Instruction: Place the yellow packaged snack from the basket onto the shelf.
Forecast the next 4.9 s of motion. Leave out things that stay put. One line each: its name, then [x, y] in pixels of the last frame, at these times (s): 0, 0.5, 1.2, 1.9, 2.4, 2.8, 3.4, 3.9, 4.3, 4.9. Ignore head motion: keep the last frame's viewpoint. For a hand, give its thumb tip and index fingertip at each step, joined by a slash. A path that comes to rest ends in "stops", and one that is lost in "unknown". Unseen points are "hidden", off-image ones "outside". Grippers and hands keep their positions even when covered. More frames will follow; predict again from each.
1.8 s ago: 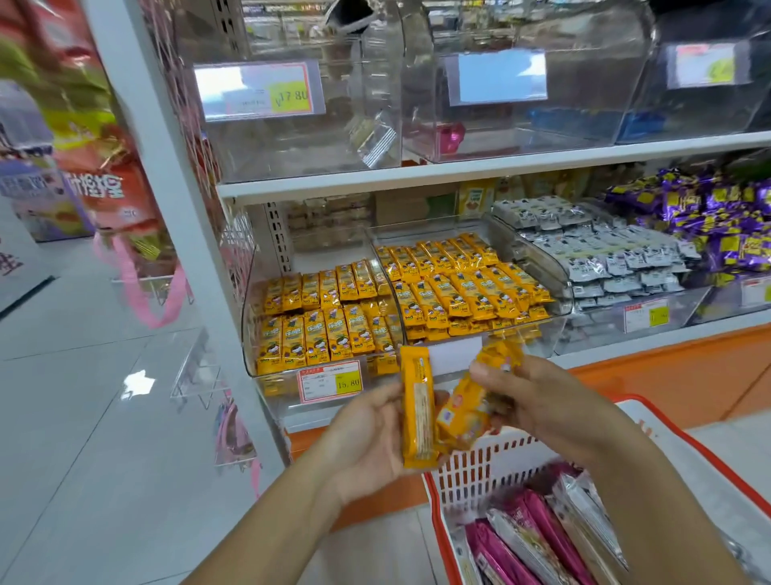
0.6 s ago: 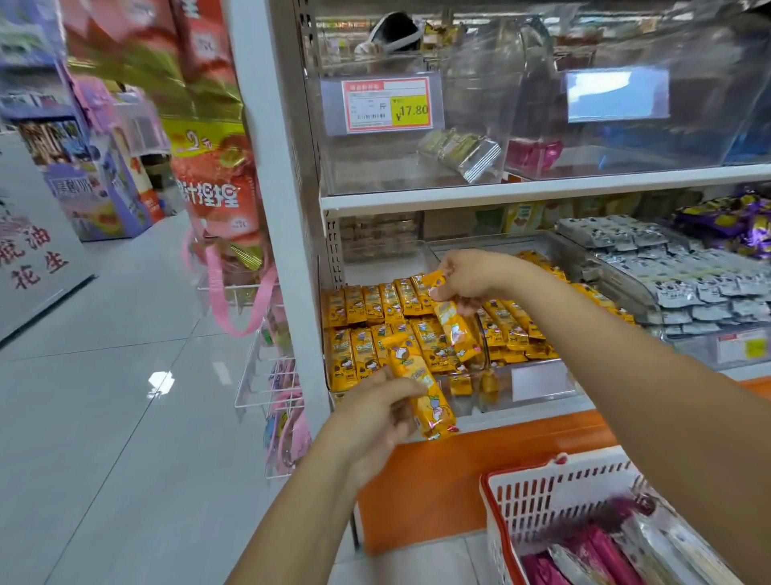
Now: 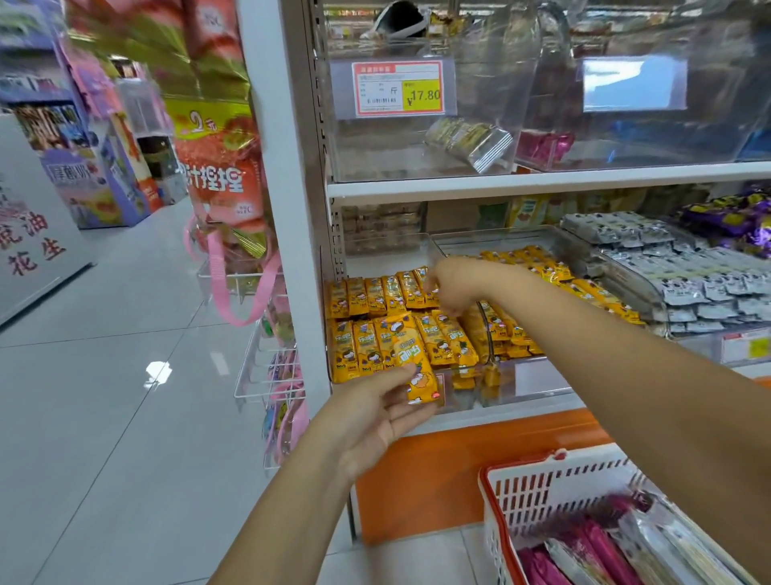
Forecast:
yellow snack packet: [412, 359] [418, 371] [381, 346] [377, 334] [361, 333] [361, 330] [356, 326] [362, 330] [388, 342] [369, 284]
yellow snack packet: [455, 339] [455, 339] [459, 344] [415, 280] [406, 331] [405, 341] [408, 343] [408, 343] hidden hidden
left hand: [425, 374]/[427, 370] [413, 385]/[399, 373] [369, 350]/[384, 359] [369, 339]/[381, 344] [357, 340]/[372, 338] [357, 340]/[370, 338] [351, 335]/[368, 334] [359, 339]/[372, 338] [371, 333]/[377, 348] [377, 352]/[388, 350]
right hand: [441, 298]/[434, 294] [459, 297]/[425, 288] [453, 337]/[435, 313] [428, 264]/[422, 257] [397, 332]/[430, 339] [393, 326]/[409, 319] [431, 292]/[427, 274] [451, 326]/[443, 329] [417, 347]/[382, 314] [362, 279]/[386, 284]

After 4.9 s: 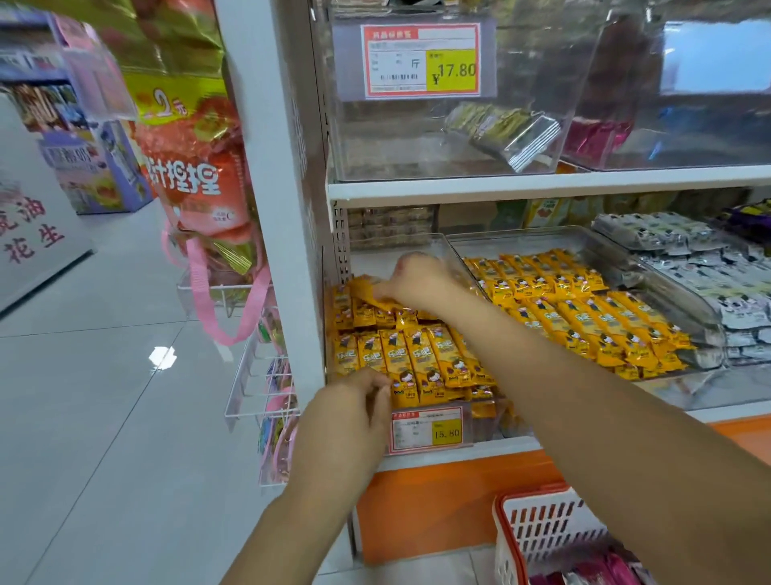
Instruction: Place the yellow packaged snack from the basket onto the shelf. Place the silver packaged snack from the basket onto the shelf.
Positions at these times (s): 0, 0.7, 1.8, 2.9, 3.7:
yellow snack packet: [376, 293] [391, 310] hidden hidden hidden
left hand: [384, 380]/[398, 377] [442, 400]/[426, 422] outside outside outside
right hand: [368, 288]/[395, 293] [395, 296]/[405, 301] outside outside outside

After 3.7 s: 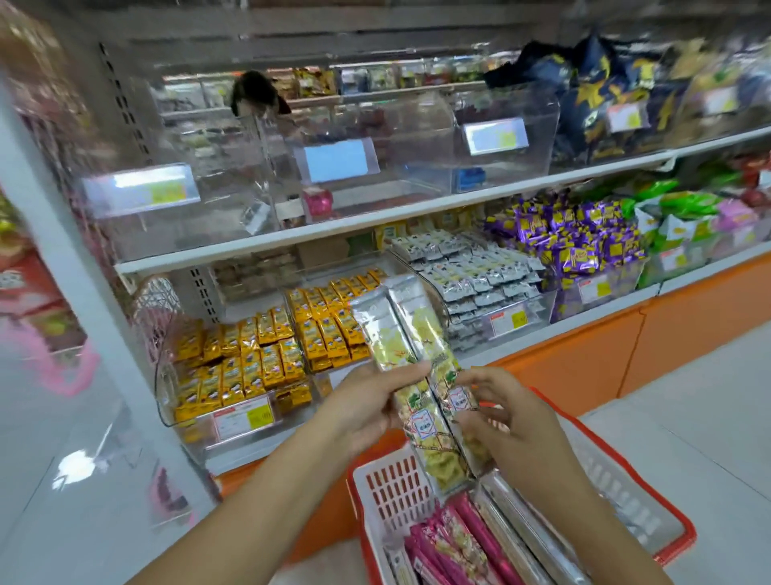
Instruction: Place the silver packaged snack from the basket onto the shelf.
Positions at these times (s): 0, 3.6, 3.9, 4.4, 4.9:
pair of long silver snack packets: [424, 384] [254, 208] stops
left hand: [432, 370]/[431, 374] [212, 166]/[211, 178] [244, 114]/[225, 163] [394, 454]/[386, 452] [379, 521]/[369, 537]
right hand: [452, 409]/[454, 384] [232, 106]/[246, 112] [269, 123]/[303, 135] [495, 436]/[490, 432] [526, 565]/[543, 509]

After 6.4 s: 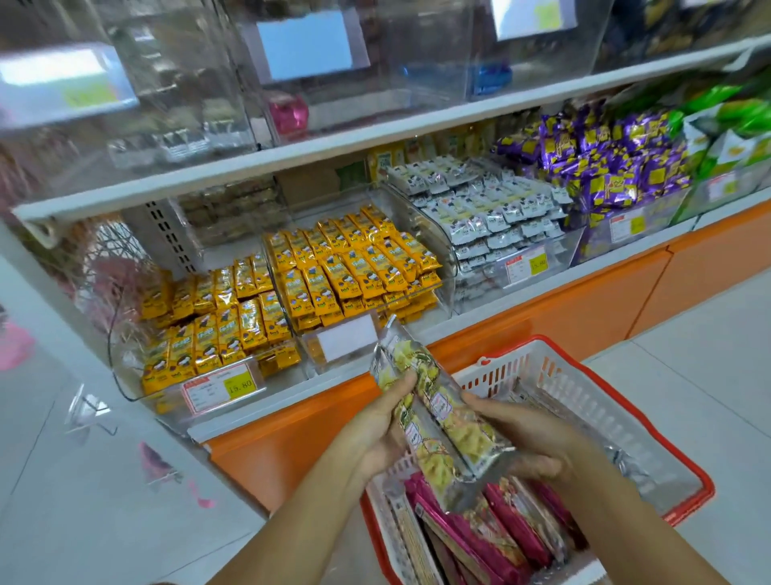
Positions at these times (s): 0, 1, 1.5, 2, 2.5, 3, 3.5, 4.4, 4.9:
pair of long silver snack packets: [438, 416] [296, 244] outside outside [66, 40] hidden hidden hidden hidden
left hand: [422, 378]/[437, 383] [338, 223]/[330, 219] outside outside outside outside outside [277, 280]/[234, 330] [395, 464]/[400, 467]
right hand: [446, 412]/[418, 417] [333, 374]/[337, 273] [91, 45]/outside outside [39, 67]/[53, 59] [27, 40]/[62, 60] [124, 87]/[156, 89] [188, 180]/[252, 186] [545, 437]/[537, 414]

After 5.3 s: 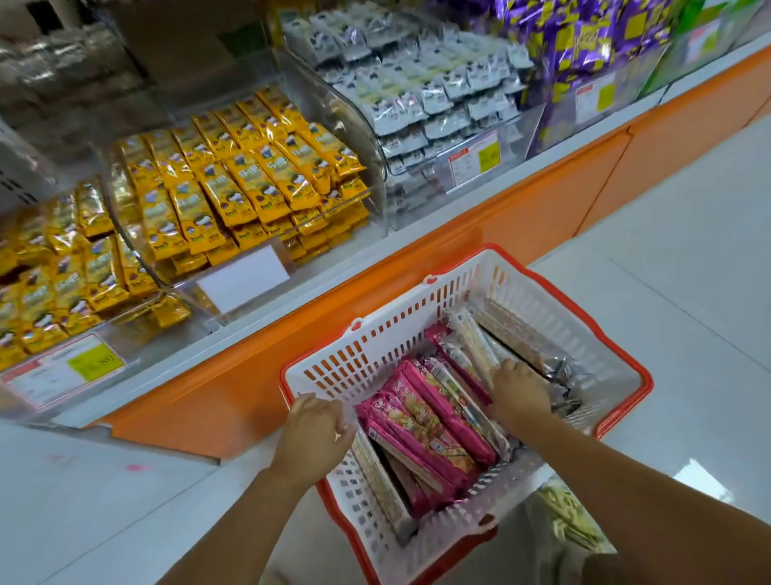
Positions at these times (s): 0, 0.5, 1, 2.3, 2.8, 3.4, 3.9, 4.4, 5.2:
pair of long silver snack packets: [484, 356] [475, 372] [457, 383] [446, 279] [372, 269] [141, 54] hidden outside hidden
left hand: [352, 421]/[337, 436] [342, 419]/[338, 432] [368, 431]/[364, 440] [406, 294]/[421, 286] unknown
right hand: [491, 400]/[511, 366] [495, 414]/[514, 376] [465, 411]/[500, 380] [483, 288]/[510, 275] [414, 312]/[429, 315] unknown

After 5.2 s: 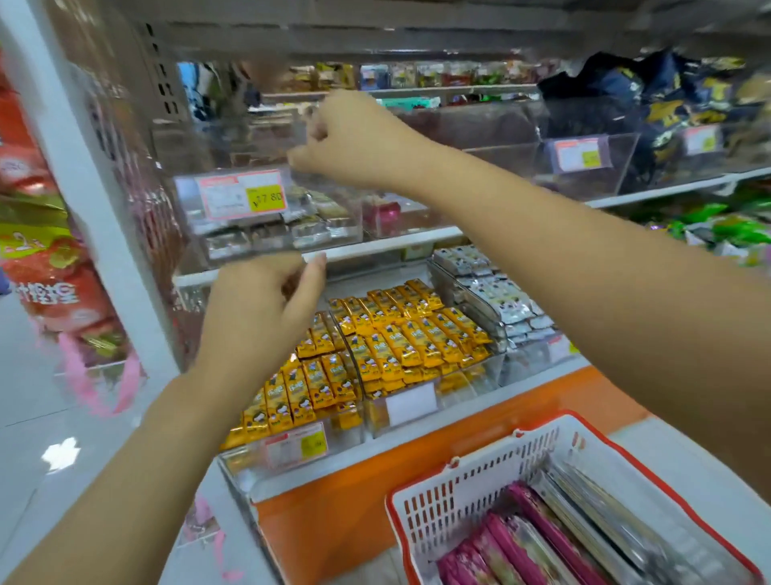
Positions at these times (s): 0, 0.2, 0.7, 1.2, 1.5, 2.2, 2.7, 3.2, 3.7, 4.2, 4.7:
pair of long silver snack packets: hidden hidden hidden [592, 506] [591, 509] [493, 512] [512, 519] [532, 492] [534, 444] [526, 395] [484, 238]
left hand: [319, 253]/[295, 307] [422, 365]/[389, 398] [446, 545]/[442, 553] [443, 528]/[434, 549] [439, 528]/[430, 551] [491, 479]/[486, 495] [534, 474]/[511, 481] [509, 462]/[518, 471] [534, 409]/[519, 413] [552, 393]/[520, 390] [411, 232]/[414, 255]
right hand: [296, 149]/[334, 161] [406, 299]/[442, 310] [597, 502]/[600, 474] [591, 550]/[606, 488] [585, 545]/[603, 495] [523, 527]/[507, 521] [510, 510]/[497, 510] [526, 485]/[519, 481] [540, 448]/[548, 398] [527, 474]/[583, 381] [516, 313]/[513, 208]

